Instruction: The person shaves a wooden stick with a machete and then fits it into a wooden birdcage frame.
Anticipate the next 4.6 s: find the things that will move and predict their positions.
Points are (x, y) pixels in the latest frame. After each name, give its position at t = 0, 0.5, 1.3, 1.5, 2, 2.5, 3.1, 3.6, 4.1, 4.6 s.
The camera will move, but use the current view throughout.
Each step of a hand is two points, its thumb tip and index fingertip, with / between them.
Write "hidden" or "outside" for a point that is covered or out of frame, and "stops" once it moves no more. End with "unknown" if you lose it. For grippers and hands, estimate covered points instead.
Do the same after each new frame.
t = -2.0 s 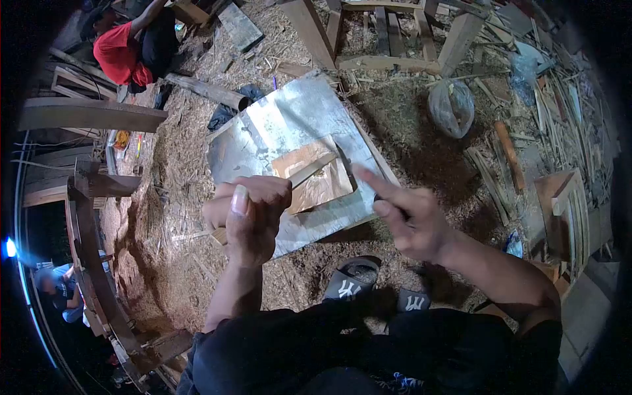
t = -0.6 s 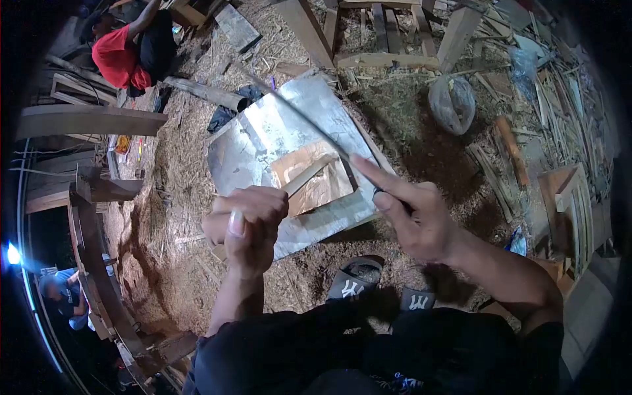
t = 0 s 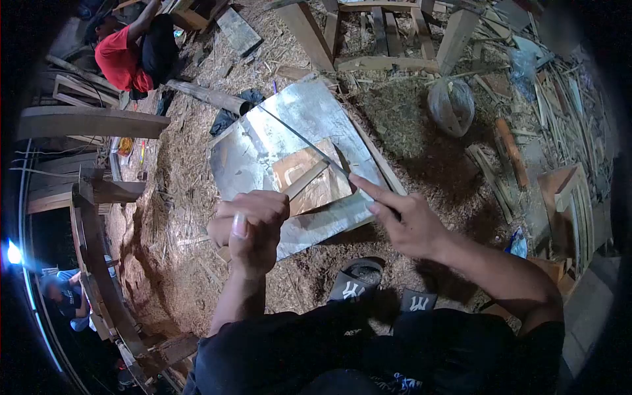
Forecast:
thin flat wooden stick: (290, 192) (291, 193) (300, 213) (267, 187) (290, 201) (293, 200) stops
machete with black handle: (321, 154) (332, 154) (343, 147) (341, 145) (314, 153) (301, 160) (330, 152) (320, 161) (319, 160) (322, 155)
left hand: (240, 222)/(259, 229) (238, 215)/(250, 239) (286, 270)/(278, 274) (187, 200)/(219, 229) (232, 258)/(264, 259) (231, 254)/(266, 258) (245, 255)/(265, 260) (266, 271)/(265, 263) (266, 267)/(267, 261) (259, 260)/(262, 260)
right hand: (374, 204)/(357, 175) (379, 199)/(360, 171) (391, 182)/(388, 170) (382, 183)/(387, 191) (369, 193)/(380, 197) (361, 202)/(375, 197) (377, 188)/(392, 194) (367, 195)/(384, 196) (365, 194)/(382, 199) (374, 191)/(390, 197)

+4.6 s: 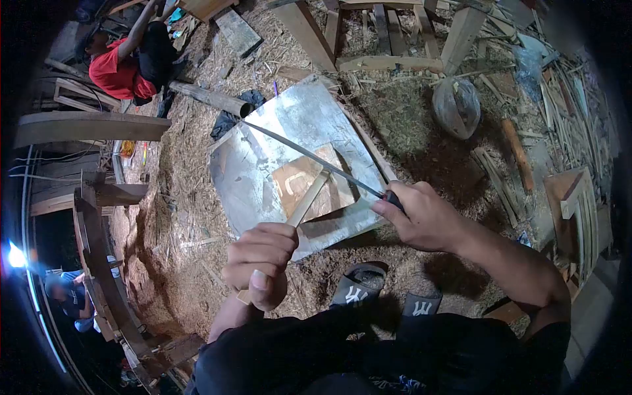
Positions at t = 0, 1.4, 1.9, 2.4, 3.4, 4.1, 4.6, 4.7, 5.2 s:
thin flat wooden stick: (293, 220) (291, 217) (293, 216) (291, 217) (293, 218) (293, 222) (320, 236) stops
machete with black handle: (323, 163) (316, 173) (317, 164) (324, 143) (305, 164) (350, 167) (335, 161) (330, 161) (313, 187)
left hand: (256, 282)/(261, 276) (252, 279)/(268, 268) (246, 274)/(263, 269) (246, 268)/(259, 271) (256, 266)/(265, 272) (265, 277)/(262, 275) (343, 305)/(313, 297) (345, 304)/(316, 297) (342, 298)/(312, 294)
right hand: (377, 202)/(393, 206) (376, 214)/(394, 214) (377, 208)/(393, 207) (379, 192)/(395, 203) (376, 219)/(390, 221) (390, 192)/(404, 217) (389, 195)/(403, 206) (387, 199)/(399, 207) (369, 200)/(388, 197)

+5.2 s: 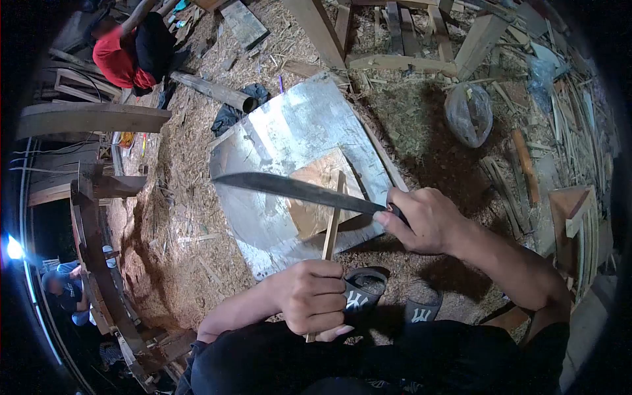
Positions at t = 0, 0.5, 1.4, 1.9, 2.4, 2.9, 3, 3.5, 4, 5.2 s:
thin flat wooden stick: (328, 249) (325, 248) (329, 248) (329, 244) (326, 244) (327, 244) (327, 243) (328, 244) (273, 223) (248, 204)
machete with black handle: (321, 196) (322, 178) (303, 210) (321, 169) (315, 209) (318, 184) (315, 202) (324, 192) (369, 147) (408, 186)
left hand: (349, 316)/(318, 310) (339, 317)/(316, 308) (342, 315)/(319, 305) (341, 312)/(320, 306) (335, 312)/(319, 304) (333, 310)/(313, 305) (334, 309)/(315, 304) (333, 311)/(314, 305) (188, 264)/(231, 275) (164, 247)/(189, 197)
right hand: (380, 213)/(399, 209) (381, 200)/(405, 199) (377, 217)/(399, 207) (385, 188)/(406, 193) (378, 218)/(403, 209) (380, 202)/(405, 198) (378, 213)/(403, 206) (386, 205)/(410, 202) (405, 171)/(418, 217) (435, 204)/(441, 242)

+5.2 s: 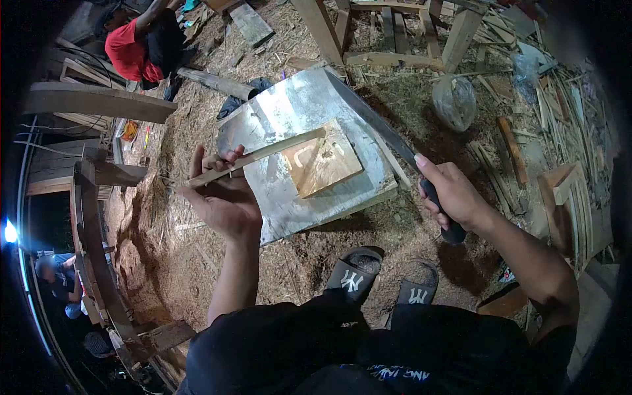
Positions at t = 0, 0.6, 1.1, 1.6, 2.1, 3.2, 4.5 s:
thin flat wooden stick: (255, 156) (286, 149) (306, 148) (305, 163) (294, 173) (297, 170) (302, 167)
machete with black handle: (395, 141) (387, 136) (343, 135) (332, 144) (328, 137) (320, 116) (342, 141)
left hand: (171, 191)/(203, 146) (173, 205)/(244, 182) (244, 226)/(291, 197) (238, 256)/(300, 214) (219, 244)/(282, 224) (216, 248)/(283, 219) (219, 250)/(290, 221)
right hand: (419, 155)/(429, 194) (411, 150)/(421, 189) (378, 153)/(394, 189) (367, 157)/(387, 182) (370, 156)/(390, 188) (376, 151)/(392, 181) (381, 157)/(406, 184)

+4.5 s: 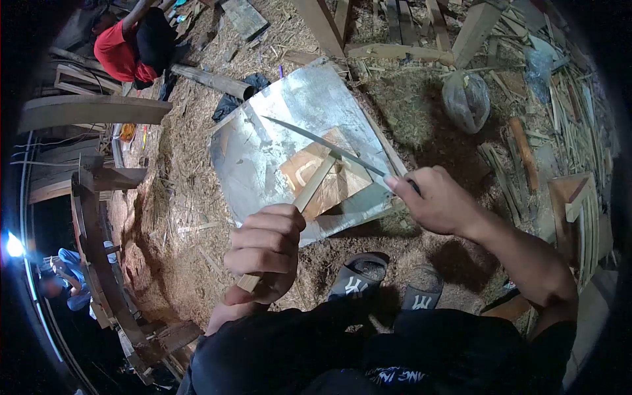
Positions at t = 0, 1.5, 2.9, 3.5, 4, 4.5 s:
thin flat wooden stick: (298, 204) (285, 203) (339, 165) (347, 161) stops
machete with black handle: (346, 154) (358, 142) (417, 123) stops
left hand: (216, 306)/(288, 264) (197, 278)/(266, 257) (249, 160)/(270, 153) (257, 160)/(278, 157) (260, 161)/(272, 152) (260, 161)/(269, 156)
right hand: (389, 176)/(415, 202) (405, 167)/(431, 188) (427, 157)/(419, 168) (441, 150)/(431, 153) (443, 150)/(427, 147) (444, 148)/(430, 143)

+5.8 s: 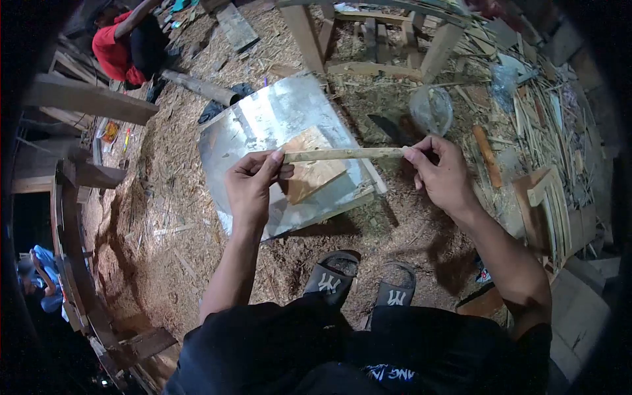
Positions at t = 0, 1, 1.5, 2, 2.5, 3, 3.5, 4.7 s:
thin flat wooden stick: (344, 153) (533, 143) (558, 243) (555, 247) (551, 245) (552, 247) (552, 246) (540, 249)
left hand: (275, 149)/(278, 150) (490, 76)/(479, 75) (553, 192)/(551, 191) (554, 205)/(551, 198) (543, 199)/(542, 194) (545, 202)/(543, 196) (539, 200)/(544, 196) (531, 196)/(528, 192)
right hand: (406, 148)/(411, 154) (562, 181)/(556, 180) (558, 283)/(561, 283) (550, 289)/(553, 286) (550, 286)/(555, 283) (550, 289)/(555, 284) (550, 286)/(556, 283) (545, 290)/(547, 289)

